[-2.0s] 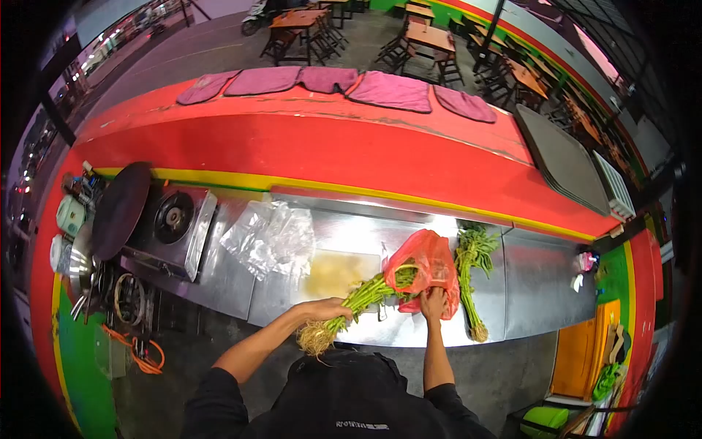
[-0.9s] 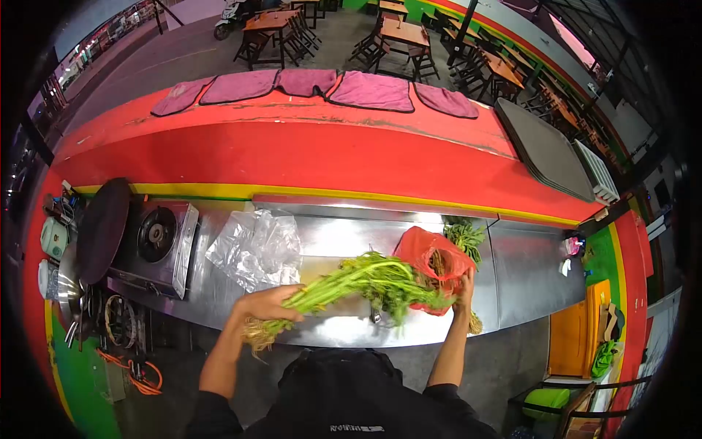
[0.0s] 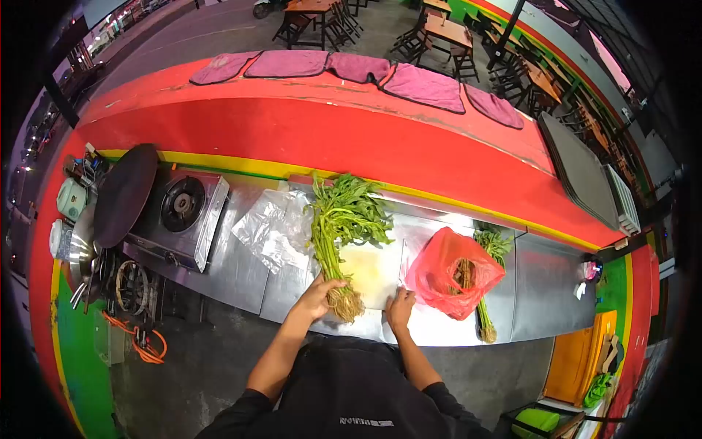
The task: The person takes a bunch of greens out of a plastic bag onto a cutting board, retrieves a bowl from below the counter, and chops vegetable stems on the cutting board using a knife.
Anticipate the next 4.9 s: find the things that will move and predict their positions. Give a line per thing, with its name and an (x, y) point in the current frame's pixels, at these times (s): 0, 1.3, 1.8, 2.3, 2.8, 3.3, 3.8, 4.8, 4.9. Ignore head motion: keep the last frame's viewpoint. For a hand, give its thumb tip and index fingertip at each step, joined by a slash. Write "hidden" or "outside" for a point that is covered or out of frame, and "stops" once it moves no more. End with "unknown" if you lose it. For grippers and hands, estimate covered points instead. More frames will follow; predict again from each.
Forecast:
large bunch of leafy greens with roots: (329, 239) (345, 249) (344, 249) (335, 239) (338, 235) (338, 226) (328, 228) (344, 254) (343, 254)
left hand: (343, 281)/(345, 267) (338, 273)/(343, 274) (346, 261)/(350, 265) (339, 243)/(342, 249) (339, 232)/(343, 238) (337, 227)/(331, 227) (307, 212)/(319, 228) (344, 288)/(341, 280) (343, 287)/(341, 280)
right hand: (387, 298)/(398, 289) (342, 298)/(345, 294) (355, 299)/(356, 299) (347, 299)/(356, 309) (342, 303)/(343, 306) (334, 335)/(340, 336) (369, 320)/(368, 328) (433, 304)/(439, 304) (434, 305)/(440, 308)

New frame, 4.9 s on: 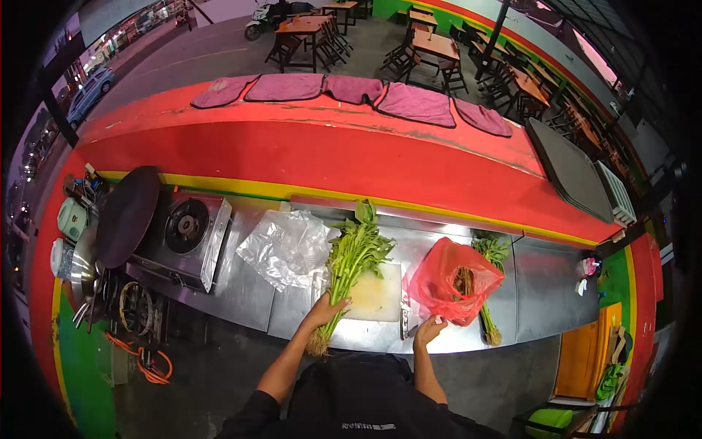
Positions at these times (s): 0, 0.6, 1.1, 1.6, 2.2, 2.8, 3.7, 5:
large bunch of leafy greens with roots: (348, 269) (342, 270) (344, 270) (343, 274) (312, 260) (279, 220) (289, 246) (289, 246)
kitchen knife: (405, 311) (404, 299) (373, 290) (372, 288) (429, 293) (434, 303) (408, 306) (400, 299)
single green stem with root: hidden hidden hidden hidden (389, 300) (403, 288) (388, 297) (374, 299)
left hand: (349, 300)/(346, 294) (341, 293)/(344, 288) (346, 296)/(346, 286) (347, 308)/(343, 297) (305, 290)/(306, 288) (273, 247)/(276, 239) (311, 290)/(300, 276) (291, 266)/(292, 264)
right hand: (438, 313)/(444, 315) (400, 324)/(407, 319) (347, 321)/(350, 321) (349, 318)/(358, 322) (397, 310)/(401, 316) (404, 311)/(407, 318) (387, 314)/(388, 321) (376, 317)/(380, 322)

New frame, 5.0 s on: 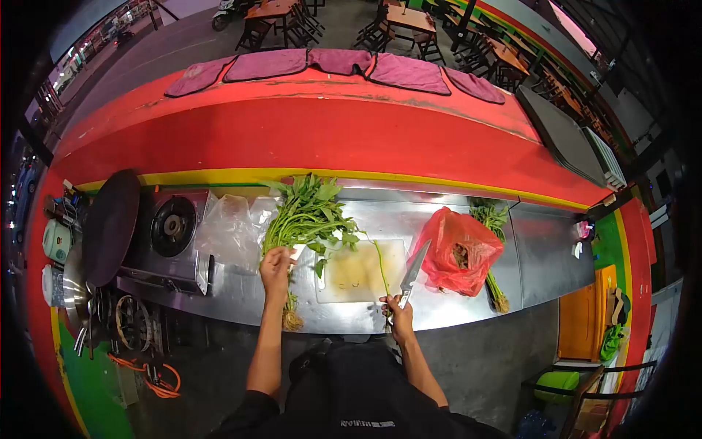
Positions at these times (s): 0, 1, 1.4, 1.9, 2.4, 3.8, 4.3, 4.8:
large bunch of leafy greens with roots: (290, 233) (299, 232) (387, 204) (415, 235) (425, 243) stops
kitchen knife: (412, 275) (429, 289) (468, 287) (491, 305) (437, 271) (389, 285) stops
single green stem with root: (385, 279) (406, 284) (444, 285) (470, 298) (413, 285) (377, 275) stops
left hand: (294, 254)/(293, 252) (291, 280)/(281, 270) (384, 262)/(373, 248) (426, 284)/(417, 273) (408, 285)/(409, 276) (356, 341)/(352, 325) (380, 434)/(379, 421) (381, 429)/(371, 412)
right hand: (389, 297)/(394, 302) (408, 306)/(413, 309) (442, 309)/(448, 311) (468, 319)/(473, 323) (427, 299)/(436, 305) (398, 333)/(409, 317) (411, 413)/(412, 407) (401, 418)/(404, 408)

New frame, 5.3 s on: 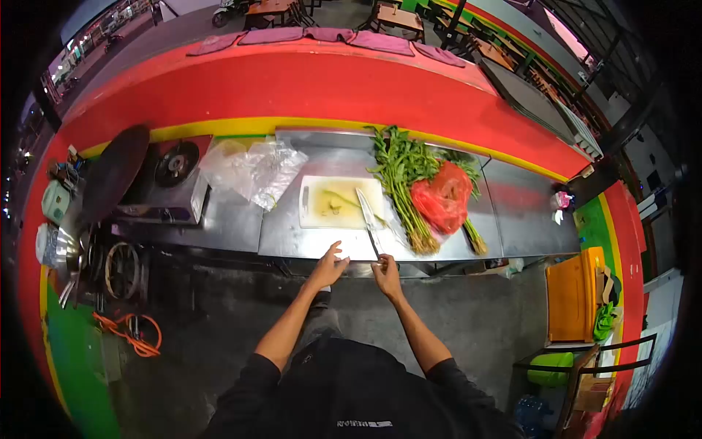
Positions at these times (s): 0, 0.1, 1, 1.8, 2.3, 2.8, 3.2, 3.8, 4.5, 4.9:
lime green bowl: hidden hidden hidden hidden hidden hidden (376, 240) (376, 240) (359, 214) (380, 283)
left hand: (348, 260)/(339, 242) (345, 241)/(337, 224) (334, 197)/(325, 192) (322, 213)/(322, 205) (335, 224)/(330, 216) (352, 282)/(351, 278) (355, 258)/(354, 255) (343, 218)/(345, 221) (335, 206)/(329, 202) (356, 283)/(354, 275)
right hand: (372, 264)/(380, 256) (367, 250)/(378, 241) (375, 244)/(379, 235) (371, 238)/(378, 227) (374, 237)/(379, 229) (378, 295)/(379, 291) (387, 276)/(390, 270) (379, 256)/(381, 249) (367, 247)/(368, 243) (378, 283)/(382, 277)

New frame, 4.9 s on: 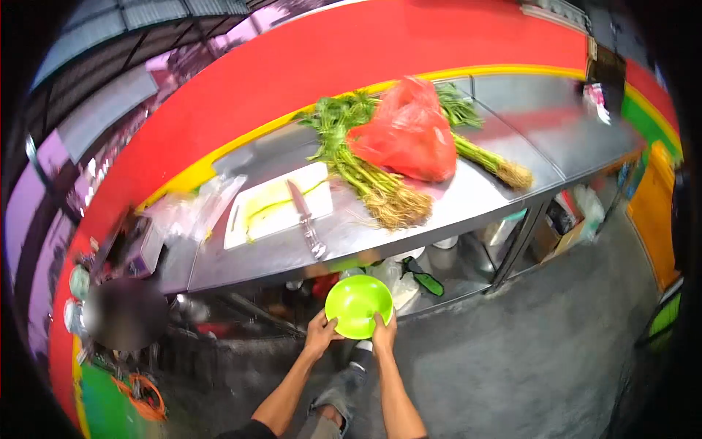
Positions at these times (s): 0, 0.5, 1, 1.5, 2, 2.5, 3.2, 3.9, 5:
kitchen knife: (305, 217) (305, 217) (305, 217) (305, 217) (308, 208) (299, 152) (208, 136) (262, 111) (295, 154)
single green stem with root: (280, 203) (280, 203) (280, 203) (280, 203) (275, 192) (189, 133) (143, 131) (175, 131) (216, 141)
lime green bowl: (359, 306) (216, 248) (262, 153) (272, 155) stops
left hand: (336, 319)/(335, 308) (227, 288)/(234, 270) (254, 172)/(257, 167) (237, 186)/(237, 186) (244, 218)/(239, 217) (189, 132)/(193, 133) (174, 145)/(176, 149) (201, 218)/(200, 222) (161, 206)/(161, 211)
right hand: (377, 313)/(385, 301) (289, 241)/(300, 233) (287, 150)/(292, 152) (272, 202)/(291, 178) (301, 228)/(318, 221) (270, 185)/(279, 183) (184, 159)/(191, 167) (247, 147)/(252, 160) (298, 185)/(314, 179)

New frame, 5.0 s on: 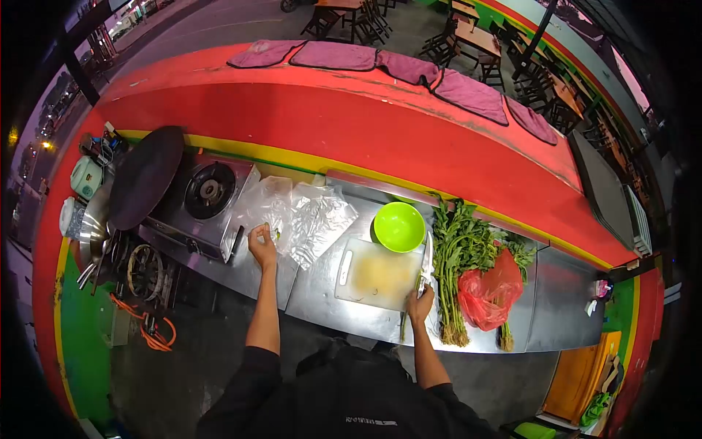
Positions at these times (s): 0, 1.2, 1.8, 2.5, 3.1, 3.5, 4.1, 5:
single green stem with root: (409, 303) (392, 345) (392, 345) (392, 345) (392, 345) (392, 345) (392, 345) (423, 289)
clear plastic bag: (265, 209) (357, 288) (372, 285) (366, 292) (359, 301) (362, 314) (345, 286) (338, 212)
left hand: (267, 225)/(264, 228) (295, 270)/(294, 269) (373, 351)/(373, 351) (342, 303)/(344, 290) (326, 269)/(332, 267) (309, 302)/(324, 309) (306, 289)/(296, 272) (358, 226)/(342, 201)
right hand: (414, 289)/(423, 286) (390, 295)/(379, 291) (402, 289)/(407, 289) (403, 306)/(397, 296) (400, 304)/(405, 284) (429, 311)/(420, 299) (389, 285)/(388, 266) (407, 323)/(421, 315)

